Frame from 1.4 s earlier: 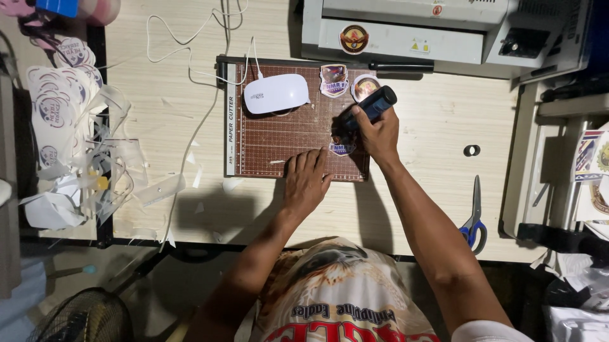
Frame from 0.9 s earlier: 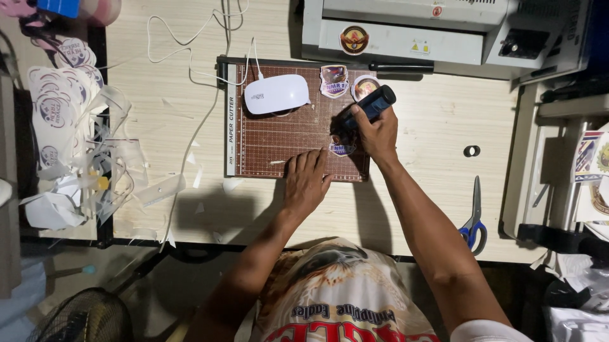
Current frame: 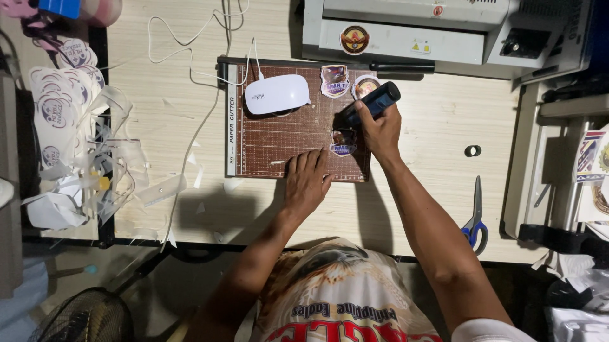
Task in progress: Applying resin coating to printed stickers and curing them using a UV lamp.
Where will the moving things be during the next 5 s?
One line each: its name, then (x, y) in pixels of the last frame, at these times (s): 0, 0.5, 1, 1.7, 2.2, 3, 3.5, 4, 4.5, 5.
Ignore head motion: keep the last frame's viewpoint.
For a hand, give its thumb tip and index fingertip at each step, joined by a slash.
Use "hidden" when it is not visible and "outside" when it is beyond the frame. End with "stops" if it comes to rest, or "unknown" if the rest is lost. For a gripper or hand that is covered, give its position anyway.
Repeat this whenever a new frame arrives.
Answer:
black resin bottle: (369, 105) (372, 105) (375, 105) (392, 127) (409, 130) (417, 123) stops
left hand: (334, 176)/(323, 148) (334, 175)/(324, 148) (334, 176)/(324, 148) (333, 176)/(323, 148) (333, 177)/(323, 149) (307, 148)/(289, 122) (319, 142)/(297, 113) (320, 137)/(298, 109) stops
right hand: (358, 103)/(367, 102) (360, 104)/(368, 104) (363, 103)/(371, 102) (408, 114)/(389, 126) (427, 115)/(403, 126) (431, 119)/(401, 128) (447, 141)/(413, 158) (456, 150)/(422, 162) (439, 146)/(408, 161) (389, 163)/(404, 154)

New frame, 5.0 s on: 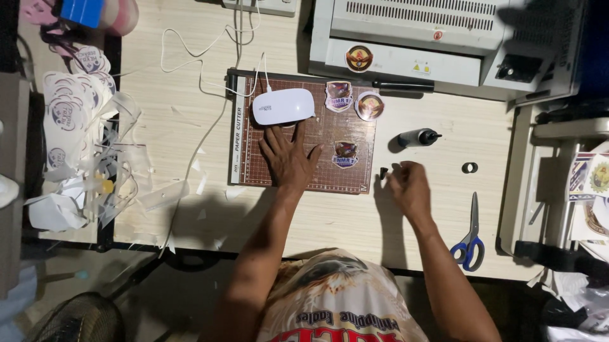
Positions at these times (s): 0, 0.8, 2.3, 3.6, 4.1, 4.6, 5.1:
small black nozzle cap: (383, 173) (446, 135) (432, 133) stops
round black and gold eagle sticker: (285, 124) (286, 126) (289, 143) (296, 156) (313, 170) (316, 176) (319, 173)
left hand: (321, 144)/(301, 119) (319, 149)/(298, 121) (295, 172)/(274, 149) (273, 152)/(281, 149) (284, 168)/(300, 163) (283, 172)/(306, 173) (288, 173)/(304, 174)
right hand: (388, 175)/(403, 167) (444, 137)/(453, 127) (316, 156)/(315, 139) (319, 154)/(312, 154) (340, 165)/(325, 164) (346, 169)/(331, 167) (352, 164)/(329, 162)

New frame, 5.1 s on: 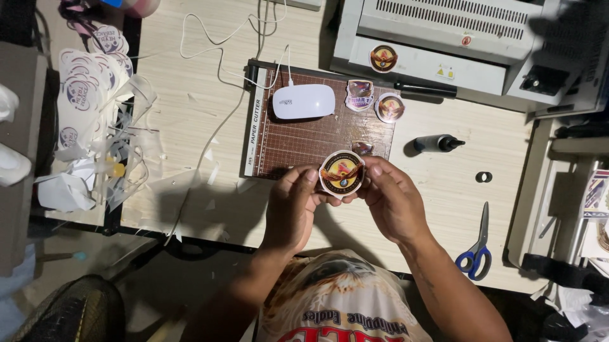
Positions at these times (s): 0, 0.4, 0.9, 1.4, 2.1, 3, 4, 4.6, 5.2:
round black and gold eagle sticker: (342, 174) (345, 177) (343, 178) (343, 178) (343, 178) (347, 180) (348, 183) (354, 181) (340, 172)
left hand: (310, 172)/(325, 174) (329, 180)/(331, 174) (324, 177)/(327, 175) (324, 178)/(327, 174) (322, 177)/(326, 174) (318, 177)/(328, 179) (321, 179)/(328, 184) (320, 179)/(328, 180) (312, 170)/(319, 169)
right hand: (376, 167)/(352, 164) (359, 169)/(352, 169) (360, 169)/(352, 175) (364, 168)/(352, 173) (364, 174)/(352, 174) (375, 168)/(361, 171) (378, 171)/(366, 176) (388, 170)/(367, 175) (364, 182)/(354, 162)

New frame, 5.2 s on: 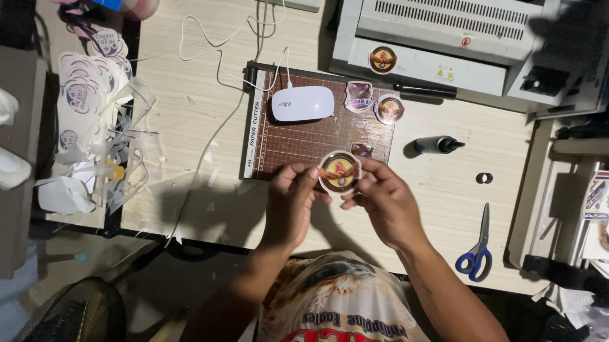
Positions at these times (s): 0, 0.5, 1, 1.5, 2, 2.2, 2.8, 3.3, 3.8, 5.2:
round black and gold eagle sticker: (340, 172) (308, 144) (303, 129) (300, 126) (300, 126) (299, 126) (298, 121) stops
left hand: (312, 170)/(319, 168) (294, 146)/(295, 139) (290, 140)/(287, 129) (284, 138)/(283, 126) (286, 137)/(282, 125) (285, 137)/(282, 125) (282, 143)/(282, 130) stops
right hand: (364, 182)/(354, 162) (319, 149)/(315, 140) (317, 144)/(318, 129) (316, 138)/(319, 121) (315, 138)/(319, 119) (316, 139)/(320, 121) (310, 121)/(305, 74) (314, 128)/(297, 81) (313, 126)/(301, 84) (314, 126)/(300, 85)

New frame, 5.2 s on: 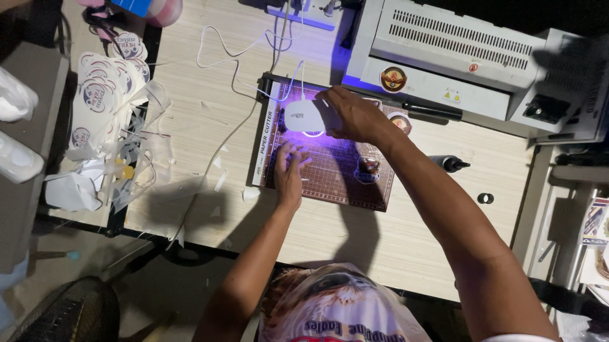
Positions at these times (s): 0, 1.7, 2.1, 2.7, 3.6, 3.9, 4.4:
left hand: (297, 151)/(296, 140) (320, 164)/(318, 153) (327, 168)/(329, 160) (331, 174)/(332, 167) (344, 179)/(345, 165) (350, 182)/(350, 163) (350, 181)/(349, 163)

